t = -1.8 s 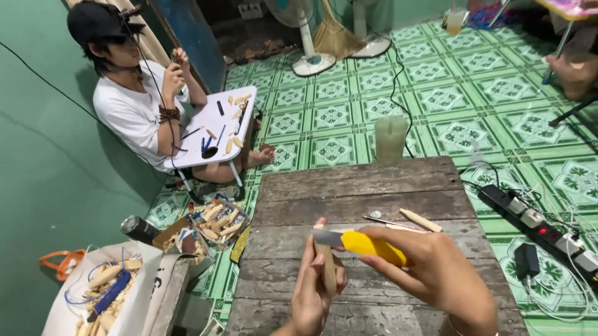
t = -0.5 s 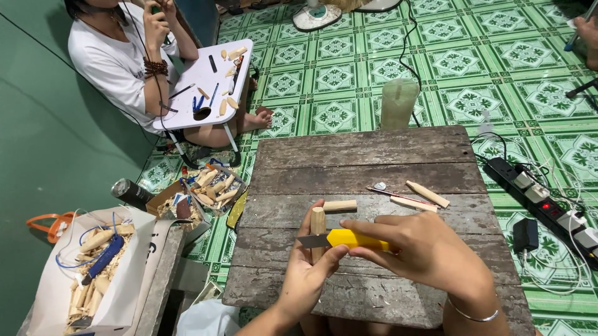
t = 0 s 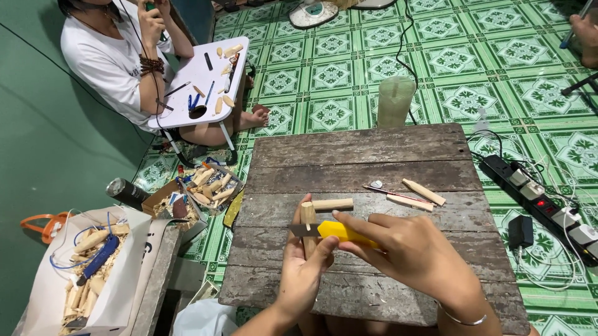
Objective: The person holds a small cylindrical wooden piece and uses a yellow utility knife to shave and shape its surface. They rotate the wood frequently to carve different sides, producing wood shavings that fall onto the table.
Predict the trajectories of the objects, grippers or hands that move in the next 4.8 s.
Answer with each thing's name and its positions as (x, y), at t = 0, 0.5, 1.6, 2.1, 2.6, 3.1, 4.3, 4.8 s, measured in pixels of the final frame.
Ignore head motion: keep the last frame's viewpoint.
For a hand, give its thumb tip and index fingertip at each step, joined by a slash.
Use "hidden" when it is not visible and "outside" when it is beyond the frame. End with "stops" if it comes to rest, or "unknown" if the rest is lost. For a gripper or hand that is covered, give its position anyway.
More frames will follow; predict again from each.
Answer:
yellow utility knife: (340, 232) (337, 237) (339, 239) (328, 231) (345, 250) (343, 247) (341, 244) (350, 256)
left hand: (332, 238)/(309, 195) (332, 245)/(299, 195) (334, 245)/(307, 199) (317, 238)/(306, 203) (336, 254)/(297, 198) (336, 251)/(301, 198) (336, 250)/(302, 199) (341, 264)/(306, 201)
right hand: (349, 247)/(338, 219) (348, 251)/(335, 222) (351, 252)/(335, 220) (335, 248)/(333, 210) (351, 262)/(336, 236) (353, 260)/(338, 230) (353, 256)/(338, 224) (360, 270)/(344, 238)

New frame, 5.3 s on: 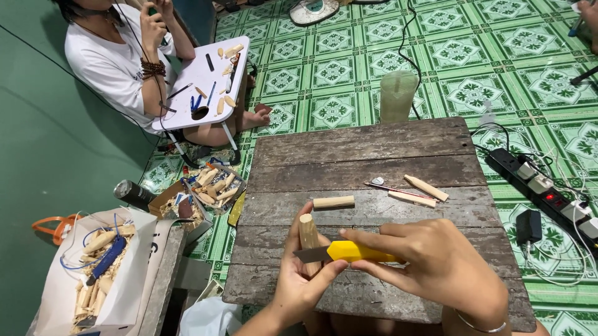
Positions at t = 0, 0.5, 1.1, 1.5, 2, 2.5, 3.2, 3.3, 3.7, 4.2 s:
small cylindrical wooden piece: (310, 244) (306, 241) (307, 237) (305, 237) (299, 236) (301, 237) (299, 237) (303, 240) stops
yellow utility knife: (351, 251) (347, 247) (346, 243) (344, 243) (335, 234) (343, 241) stops
left hand: (340, 264)/(308, 204) (337, 257)/(308, 203) (336, 253)/(303, 199) (335, 253)/(309, 202) (325, 241)/(303, 200) (334, 251)/(307, 201) (333, 255)/(299, 200) stops
right hand: (362, 264)/(346, 237) (357, 259)/(340, 228) (354, 256)/(341, 228) (352, 258)/(337, 224) (343, 251)/(336, 213) (351, 254)/(338, 226) (349, 256)/(338, 227) (354, 261)/(342, 231) (351, 261)/(340, 227) (352, 257)/(344, 228)

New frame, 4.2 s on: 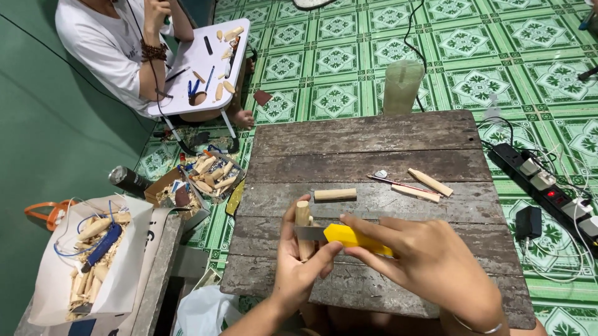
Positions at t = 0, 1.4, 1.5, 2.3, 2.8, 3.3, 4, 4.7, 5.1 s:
yellow utility knife: (348, 237) (342, 238) (342, 239) (343, 239) (334, 232) (337, 233) (339, 237) (341, 237) (336, 231)
left hand: (335, 248)/(307, 196) (330, 250)/(316, 197) (332, 251)/(316, 199) (332, 248)/(312, 200) (324, 241)/(304, 196) (325, 242)/(308, 196) (327, 245)/(310, 200) (331, 246)/(312, 196) (323, 236)/(310, 196)
right hand: (355, 249)/(347, 221) (348, 249)/(342, 220) (348, 251)/(344, 223) (351, 254)/(342, 220) (342, 247)/(336, 212) (344, 251)/(340, 213) (344, 252)/(342, 215) (346, 252)/(345, 219) (343, 246)/(342, 210)

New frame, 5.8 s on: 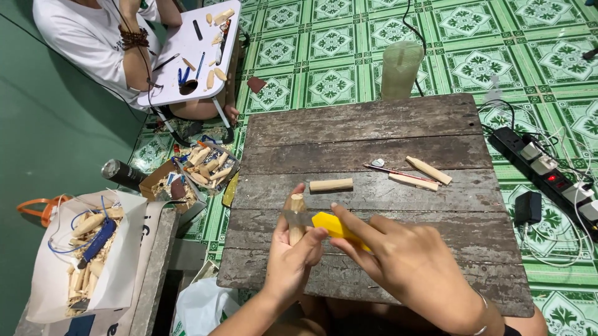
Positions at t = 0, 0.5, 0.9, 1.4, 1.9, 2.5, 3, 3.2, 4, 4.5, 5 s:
small cylindrical wooden piece: (297, 221) (295, 223) (293, 223) (291, 222) (293, 224) (295, 224) (292, 222) (291, 218) (290, 224) (295, 226) (317, 223)
yellow utility knife: (334, 227) (333, 228) (330, 228) (327, 225) (330, 232) (335, 232) (331, 227) (325, 219) (327, 232) (335, 232) (359, 236)
left hand: (324, 232)/(303, 184) (322, 236)/(301, 187) (319, 236)/(300, 188) (315, 230)/(296, 185) (320, 240)/(300, 190) (322, 241)/(301, 187) (317, 233)/(301, 187) (312, 221)/(296, 183) (314, 240)/(289, 187) (322, 240)/(301, 189) (345, 243)/(314, 183)
right hand: (340, 242)/(336, 202) (339, 244)/(335, 208) (337, 245)/(334, 205) (334, 240)/(333, 202) (338, 247)/(336, 208) (343, 248)/(338, 212) (338, 244)/(336, 205) (331, 235)/(329, 197) (332, 246)/(327, 214) (342, 247)/(338, 210) (364, 251)/(362, 220)

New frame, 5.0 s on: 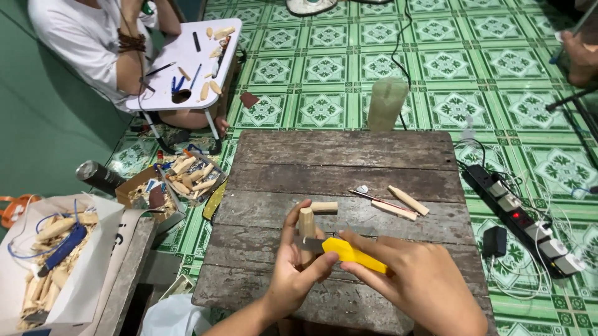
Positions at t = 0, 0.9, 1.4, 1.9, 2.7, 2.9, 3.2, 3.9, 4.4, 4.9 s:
small cylindrical wooden piece: (307, 236) (302, 237) (303, 239) (296, 240) (303, 246) (304, 245) (303, 243) (302, 248) (302, 248) (295, 243)
yellow utility knife: (346, 252) (339, 253) (344, 258) (330, 242) (341, 259) (343, 259) (341, 256) (344, 266) (343, 264) (334, 254)
left hand: (333, 258)/(308, 198) (327, 257)/(296, 198) (331, 260)/(307, 202) (318, 245)/(307, 206) (330, 265)/(323, 238) (331, 264)/(323, 239) (329, 260)/(320, 239) (332, 268)/(317, 226) (331, 270)/(320, 242) (321, 257)/(312, 233)
right hand: (349, 266)/(350, 237) (344, 266)/(340, 237) (350, 276)/(346, 238) (334, 259)/(341, 221) (350, 277)/(346, 245) (350, 278)/(346, 244) (349, 275)/(348, 243) (352, 286)/(355, 258) (358, 287)/(353, 251) (343, 274)/(343, 240)

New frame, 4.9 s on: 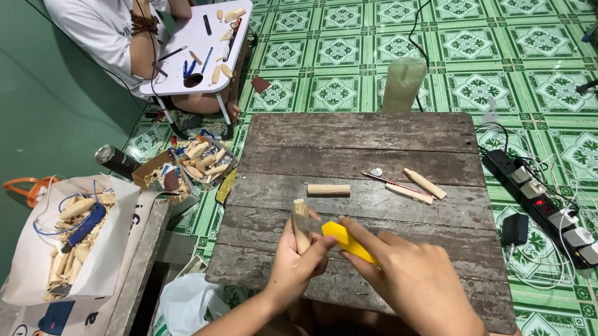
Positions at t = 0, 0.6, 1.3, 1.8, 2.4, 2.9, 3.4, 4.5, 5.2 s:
small cylindrical wooden piece: (302, 227) (308, 233) (306, 238) (307, 239) (306, 241) (305, 234) (304, 237) (300, 233) (307, 237)
yellow utility knife: (342, 237) (350, 249) (350, 252) (353, 256) (352, 258) (351, 250) (347, 249) (338, 241) (350, 243)
left hand: (328, 241)/(320, 217) (339, 252)/(325, 239) (336, 256)/(321, 251) (338, 260)/(326, 246) (341, 262)/(322, 251) (338, 252)/(326, 233) (335, 250)/(325, 252) (327, 243)/(322, 234) (312, 251)/(319, 204)
right hand: (351, 257)/(350, 223) (359, 269)/(355, 230) (360, 272)/(354, 235) (364, 275)/(356, 239) (364, 276)/(353, 239) (360, 268)/(357, 235) (357, 270)/(355, 228) (350, 266)/(348, 226) (375, 269)/(352, 226)

